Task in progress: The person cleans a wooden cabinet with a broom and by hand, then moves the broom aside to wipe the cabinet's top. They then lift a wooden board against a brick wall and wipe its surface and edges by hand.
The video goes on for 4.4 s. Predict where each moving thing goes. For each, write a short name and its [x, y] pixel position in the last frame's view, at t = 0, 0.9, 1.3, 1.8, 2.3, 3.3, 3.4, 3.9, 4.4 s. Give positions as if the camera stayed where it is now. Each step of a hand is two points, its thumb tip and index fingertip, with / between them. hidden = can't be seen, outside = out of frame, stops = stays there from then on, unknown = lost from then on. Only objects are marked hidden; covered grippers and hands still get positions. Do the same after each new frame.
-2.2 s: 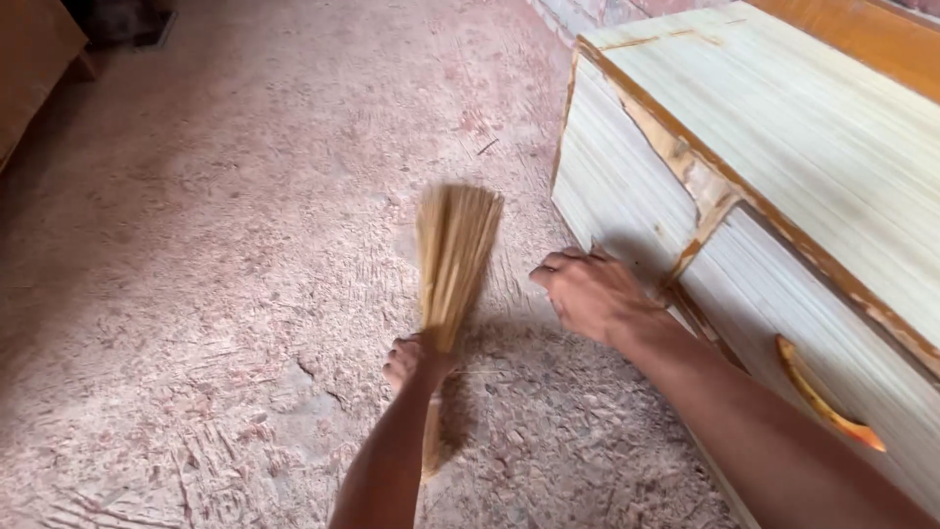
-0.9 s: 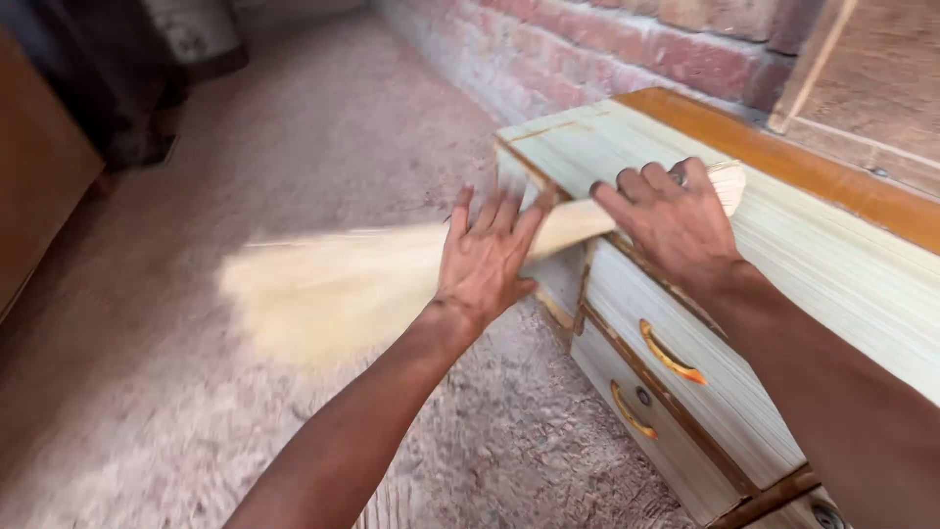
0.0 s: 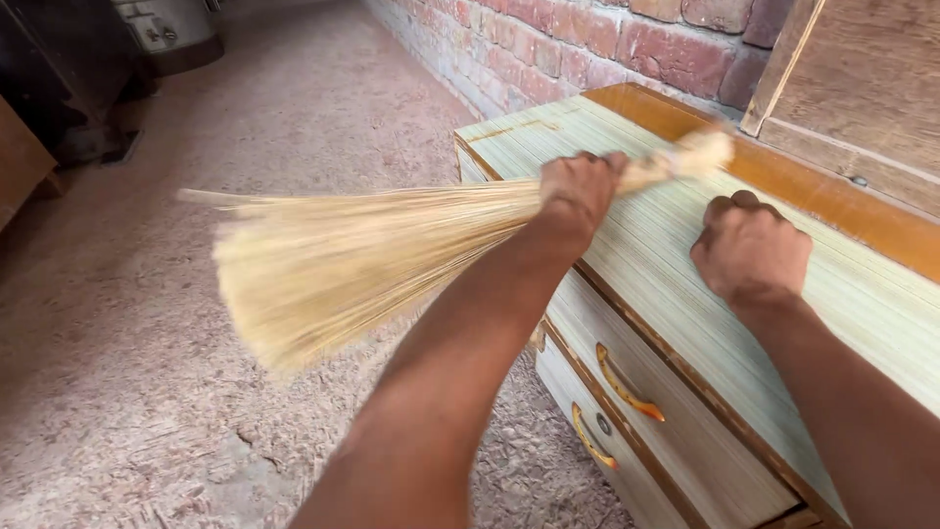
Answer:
straw hand broom: [492, 213] [426, 192] [579, 182] [583, 234] [445, 381] stops
left hand: [598, 196]/[604, 166] [503, 208]/[533, 185] [516, 243]/[554, 161] [510, 289]/[504, 220] [465, 269]/[464, 223] [619, 349]/[668, 275] [623, 353]/[672, 278] [623, 357]/[674, 275] [574, 327]/[629, 239]
right hand: [710, 243]/[718, 235] [651, 217]/[664, 193] [599, 207]/[613, 144] [617, 259]/[613, 209] [532, 291]/[543, 236] [684, 262]/[681, 220] [721, 249]/[729, 209] [721, 272]/[746, 249] [723, 291]/[724, 260]

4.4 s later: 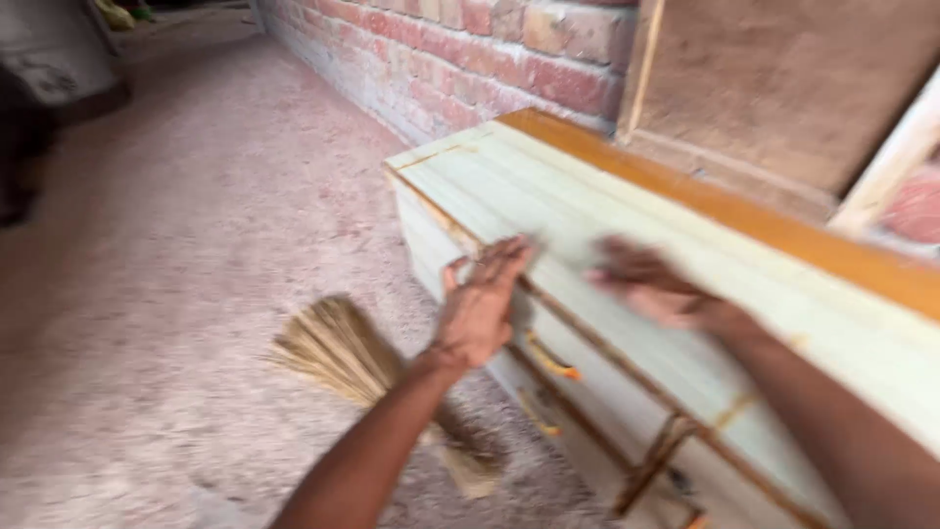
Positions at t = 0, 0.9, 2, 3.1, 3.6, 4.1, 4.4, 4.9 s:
straw hand broom: [385, 388] [385, 388] [385, 388] [289, 333] [379, 246] [442, 144] [354, 105] hidden
left hand: [493, 319]/[526, 238] [480, 212]/[475, 172] [366, 409]/[353, 409] [328, 344]/[310, 309] [391, 259]/[390, 234] [404, 193]/[440, 143] [356, 172]/[354, 116] outside
right hand: [608, 272]/[610, 247] [485, 213]/[430, 232] [425, 433]/[434, 389] [379, 302]/[374, 295] [374, 213]/[364, 206] [435, 103]/[424, 96] outside outside

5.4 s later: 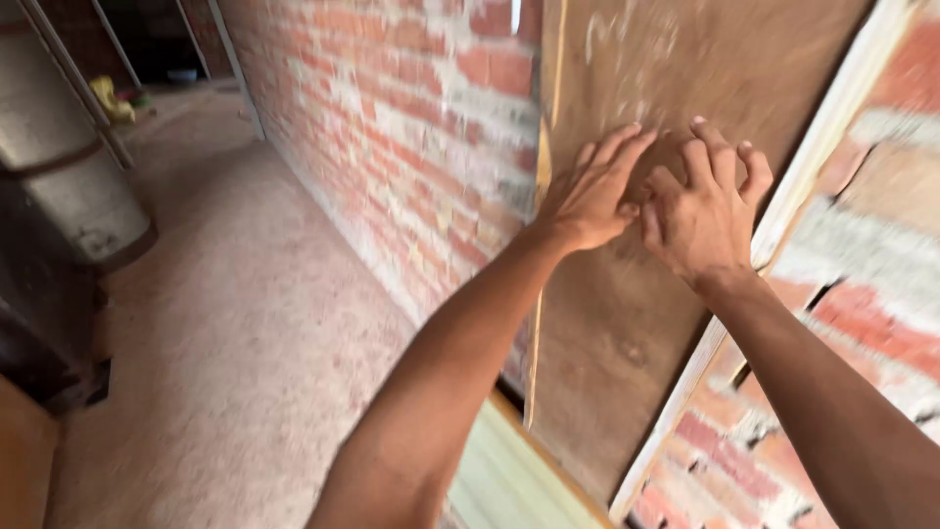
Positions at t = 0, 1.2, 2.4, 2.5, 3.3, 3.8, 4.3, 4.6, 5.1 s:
tall wooden board with rounded top: [654, 191] [632, 208] [615, 222] [608, 223] [596, 246] [599, 231] [599, 227] [595, 224] [595, 218]
left hand: [636, 214]/[649, 134] [681, 200]/[703, 121] [648, 109]/[583, 121] [692, 73]/[615, 62] [800, 108]/[747, 35] [769, 120]/[728, 103] [764, 119]/[717, 99] [769, 111]/[729, 96] [764, 228]/[683, 191]
right hand: [655, 207]/[661, 186] [741, 116]/[754, 104] [744, 123]/[736, 105] [744, 119]/[738, 100] [844, 86]/[731, 131] [782, 122]/[681, 171] [773, 139]/[678, 194] [783, 162]/[721, 179] [791, 222]/[715, 232]

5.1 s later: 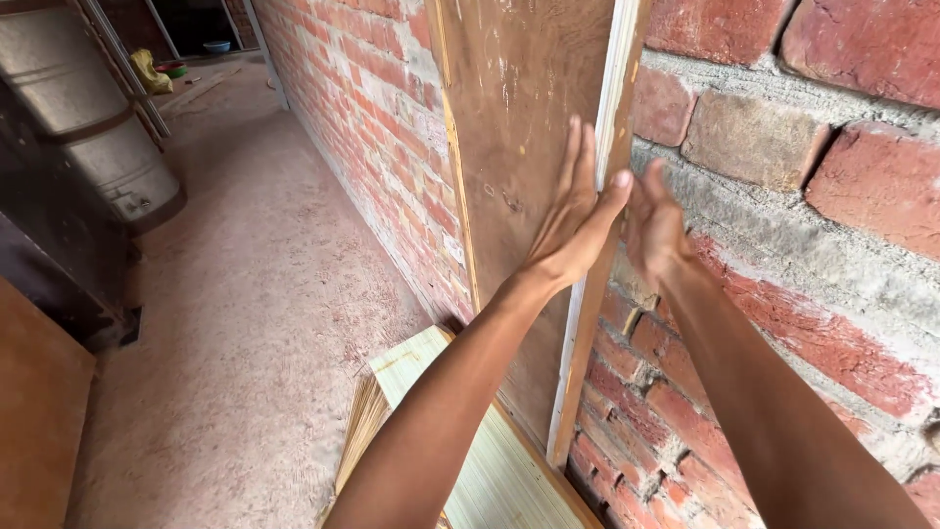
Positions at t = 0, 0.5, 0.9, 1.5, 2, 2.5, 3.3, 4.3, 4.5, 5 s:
tall wooden board with rounded top: [532, 154] [537, 170] [541, 186] [548, 180] [545, 191] [552, 187] [549, 183] [538, 184] [541, 178] [532, 178]
left hand: [617, 168]/[562, 126] [576, 179]/[524, 172] [613, 211]/[566, 188] [581, 254]/[584, 199] [590, 286]/[585, 218] [585, 307]/[584, 252] [615, 240]/[598, 233] [600, 246]/[577, 238] [574, 260]/[549, 280] [563, 293]/[547, 298]
right hand: [676, 157]/[621, 169] [675, 179]/[633, 183] [651, 190]/[618, 191] [656, 188]/[615, 197] [652, 196]/[619, 197] [663, 190]/[620, 199] [649, 181]/[696, 132] [595, 211]/[611, 200] stops

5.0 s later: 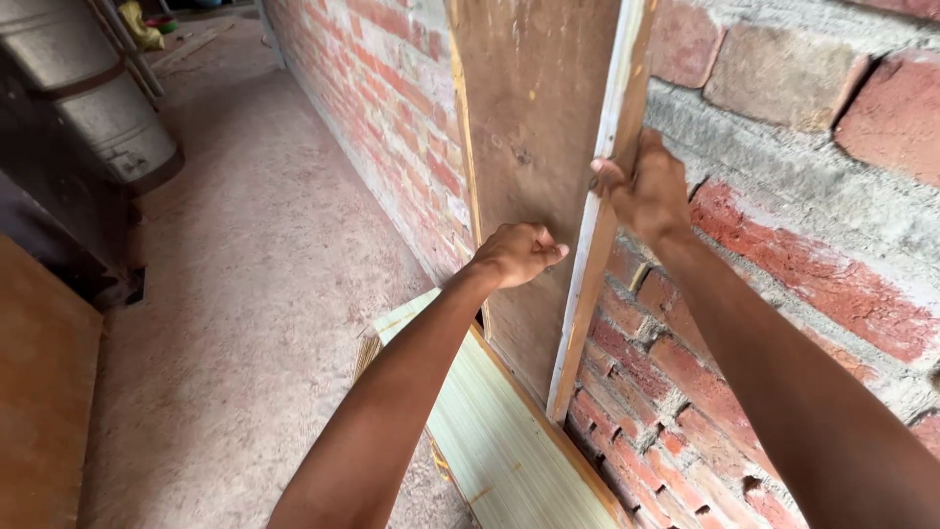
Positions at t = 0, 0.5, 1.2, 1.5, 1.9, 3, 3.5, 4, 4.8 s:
tall wooden board with rounded top: [540, 129] [552, 129] [543, 137] [552, 130] [553, 125] [563, 129] [569, 133] [574, 123] [596, 89]
left hand: [567, 250]/[551, 254] [567, 255]/[554, 257] [542, 207]/[558, 168] [577, 169]/[608, 102] [599, 146]/[619, 117] [586, 162]/[620, 123] [571, 92]/outside [613, 4]/outside outside
right hand: [599, 163]/[623, 154] [604, 164]/[626, 154] [597, 166]/[625, 155] [610, 161]/[633, 153] [665, 116]/[645, 116] [694, 40]/outside [669, 21]/outside outside outside

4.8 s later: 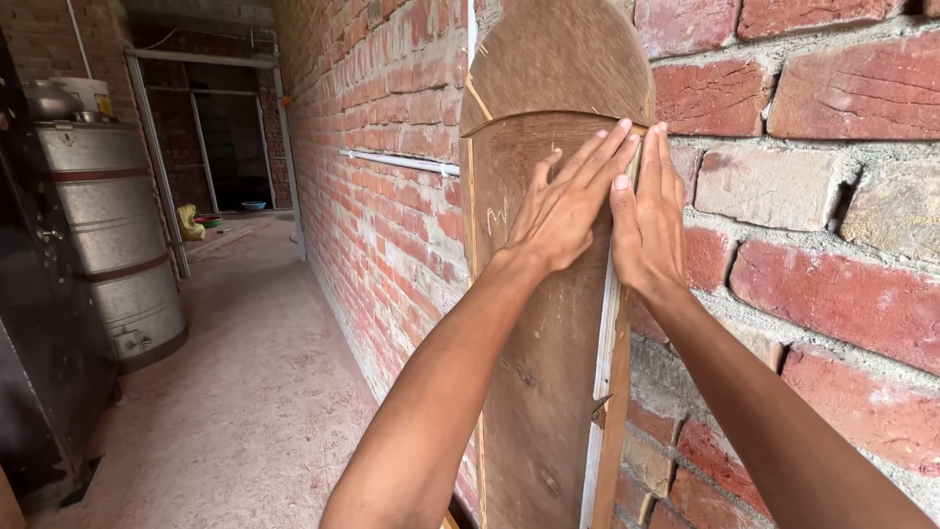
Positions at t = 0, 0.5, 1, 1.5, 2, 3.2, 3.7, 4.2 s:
tall wooden board with rounded top: [546, 345] [553, 345] [564, 338] [555, 314] [554, 301] [554, 321] [553, 324] [548, 342]
left hand: [574, 212]/[629, 130] [577, 165]/[632, 74] [607, 122]/[591, 55] [568, 76]/[537, 19] [515, 83]/[482, 47] [461, 203]/[463, 204] [444, 225]/[462, 235] [421, 293]/[454, 301]
right hand: [620, 176]/[662, 128] [642, 136]/[679, 85] [641, 126]/[689, 46] [576, 97]/[589, 17] [527, 126]/[536, 42] [473, 274]/[455, 221] [465, 328]/[451, 281] [462, 340]/[445, 300]

